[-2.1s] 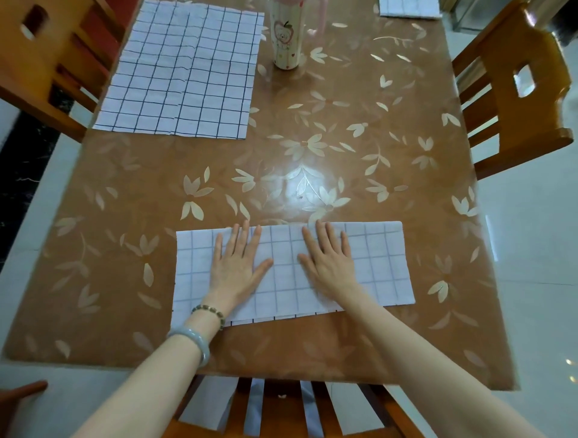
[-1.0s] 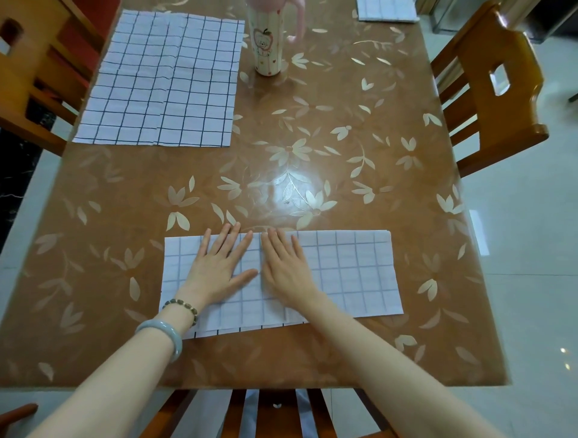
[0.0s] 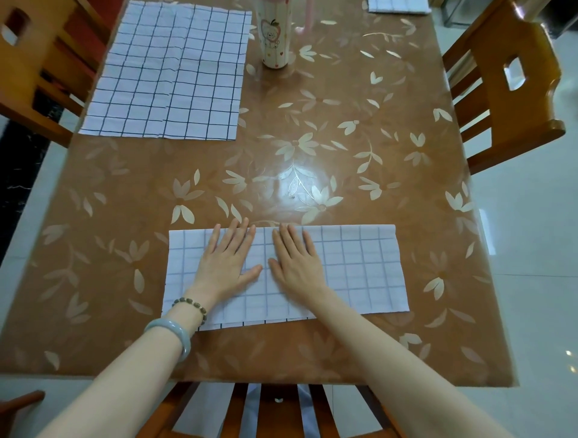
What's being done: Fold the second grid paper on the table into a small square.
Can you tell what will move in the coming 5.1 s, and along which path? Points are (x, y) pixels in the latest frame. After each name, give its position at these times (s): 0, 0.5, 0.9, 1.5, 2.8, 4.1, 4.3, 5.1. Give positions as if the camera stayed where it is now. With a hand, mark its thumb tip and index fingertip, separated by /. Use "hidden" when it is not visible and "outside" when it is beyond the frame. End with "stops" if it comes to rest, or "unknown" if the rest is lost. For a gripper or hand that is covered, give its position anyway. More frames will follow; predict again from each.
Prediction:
white grid-patterned sheet: (285, 275) (285, 275) (285, 275) (281, 274) (321, 271) (339, 283) stops
left hand: (260, 262)/(250, 226) (206, 262)/(184, 232) (191, 265)/(154, 257) (185, 270)/(183, 270) (346, 267)/(344, 240) (326, 271)/(308, 234) (325, 270)/(308, 234) (309, 265)/(294, 229)
right hand: (273, 259)/(281, 237) (380, 246)/(395, 225) (292, 275)/(288, 253) (286, 275)/(287, 243) (360, 241)/(351, 241) (390, 260)/(387, 265) (389, 262)/(393, 263) (380, 258)/(393, 236)

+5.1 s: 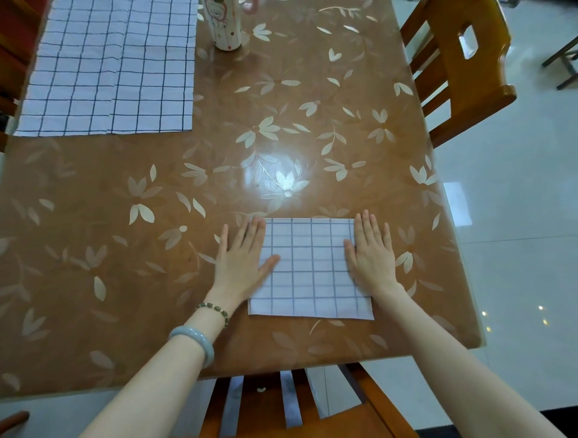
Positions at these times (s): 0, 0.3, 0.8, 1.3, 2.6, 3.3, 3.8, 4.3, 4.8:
white grid-patterned sheet: (309, 267) (309, 267) (309, 267) (309, 267) (309, 267) (309, 268) (307, 269) (261, 272) (262, 272)
left hand: (278, 252)/(261, 218) (293, 248)/(271, 209) (284, 272)/(265, 239) (324, 261)/(302, 218) (261, 257)/(231, 234) (273, 258)/(244, 242) (262, 262)/(261, 261) (223, 278)/(202, 239) (223, 298)/(211, 243)
right hand: (349, 239)/(362, 215) (350, 240)/(363, 216) (349, 240)/(363, 216) (349, 240)/(362, 216) (311, 269)/(307, 248) (310, 273)/(307, 245) (308, 274)/(304, 245) (262, 287)/(260, 244) (265, 305)/(266, 232)

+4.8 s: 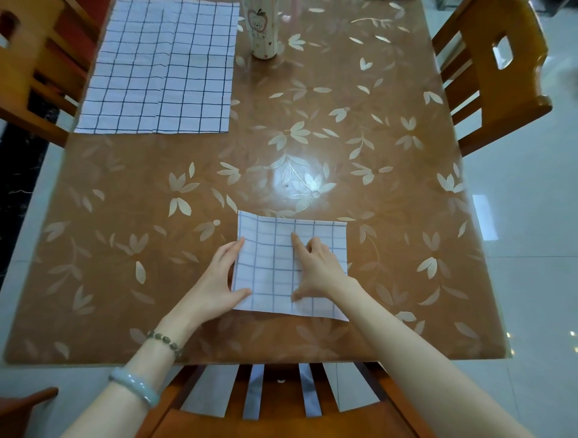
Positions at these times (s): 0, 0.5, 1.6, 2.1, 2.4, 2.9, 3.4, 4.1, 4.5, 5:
white grid-patterned sheet: (290, 266) (301, 267) (316, 268) (319, 266) stops
left hand: (252, 288)/(243, 236) (269, 287)/(263, 229) (303, 292)/(299, 231) (339, 290)/(340, 239) (354, 291)/(351, 247) (315, 257)/(304, 222) (316, 255)/(300, 220) (315, 258)/(300, 223) (314, 260)/(301, 227) (311, 264)/(296, 230)
right hand: (290, 299)/(294, 230) (286, 292)/(295, 220) (293, 285)/(292, 239) (339, 236)/(340, 243) (344, 245)/(339, 247) (346, 243)/(345, 248) (348, 239)/(345, 242) (348, 244)/(347, 247) (352, 243)/(353, 237) (332, 245)/(336, 229)

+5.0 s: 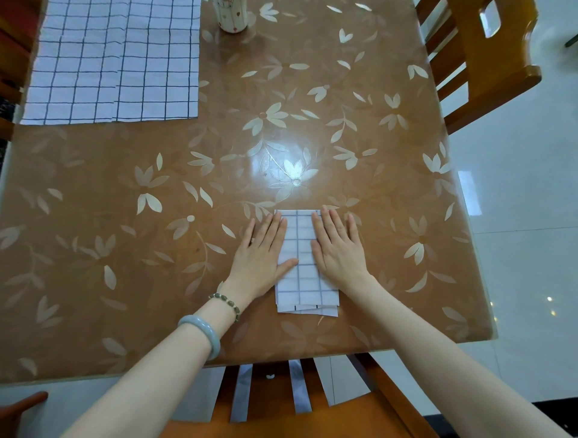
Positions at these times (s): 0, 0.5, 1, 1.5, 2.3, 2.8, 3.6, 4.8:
white grid-patterned sheet: (306, 262) (306, 262) (306, 262) (306, 262) (310, 260) (329, 288) outside outside
left hand: (294, 257)/(277, 222) (304, 273)/(294, 235) (319, 252)/(301, 210) (300, 309)/(283, 268) (304, 248)/(292, 234) (325, 283)/(324, 265) outside/(475, 411) outside
right hand: (315, 235)/(319, 218) (315, 238)/(323, 215) (314, 239)/(321, 215) (315, 239)/(320, 217) (322, 271)/(330, 247) (344, 287)/(341, 274) outside/(516, 437) outside

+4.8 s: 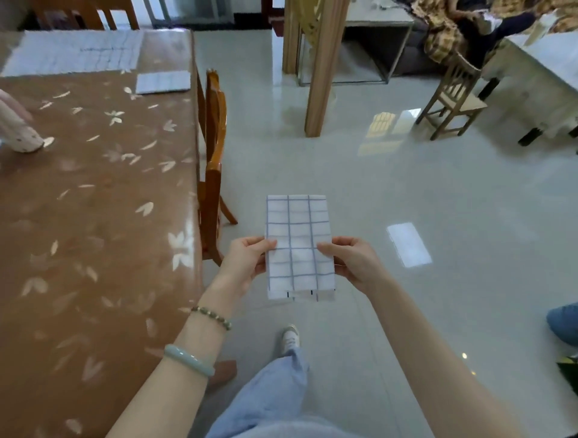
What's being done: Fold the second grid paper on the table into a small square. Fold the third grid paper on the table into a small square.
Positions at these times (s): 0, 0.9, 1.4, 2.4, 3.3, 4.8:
white grid-patterned sheet: (300, 246) (276, 68) (232, 29) (164, 46) (165, 61) (156, 51)
left hand: (277, 242)/(280, 240) (260, 68)/(264, 68) (217, 29)/(220, 29) (161, 54)/(162, 56) (168, 54)/(154, 67) outside
right hand: (317, 247)/(319, 249) (287, 66)/(288, 69) (241, 25)/(240, 33) (168, 39)/(170, 35) (160, 53)/(149, 58) outside

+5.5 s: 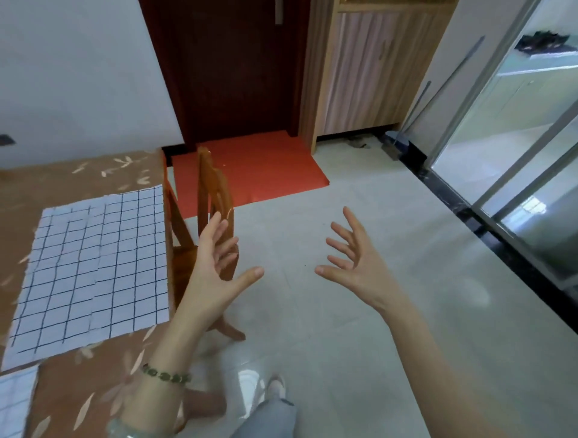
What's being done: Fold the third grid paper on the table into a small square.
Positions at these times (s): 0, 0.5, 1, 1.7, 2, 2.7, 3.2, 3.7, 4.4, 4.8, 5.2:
white grid-patterned sheet: (94, 268) (94, 268) (94, 268) (94, 268) (94, 268) (94, 268) (110, 268) (95, 260) (104, 241) (121, 252) (125, 253)
left hand: (265, 272)/(224, 210) (255, 178)/(217, 142) (230, 134)/(184, 124) (197, 142)/(147, 159) (170, 180)/(116, 203) (51, 265)/outside (18, 358)/(5, 364) outside (96, 303)/(94, 291) (148, 309)/(141, 303) (156, 305)/(147, 297)
right hand: (314, 269)/(342, 207) (290, 169)/(301, 128) (248, 126)/(239, 91) (192, 134)/(154, 111) (157, 156)/(114, 135) (65, 196)/(40, 195) (55, 216)/(40, 219) (34, 205)/(34, 204) (104, 180)/(101, 185) (138, 185)/(134, 187) (145, 188)/(139, 190)

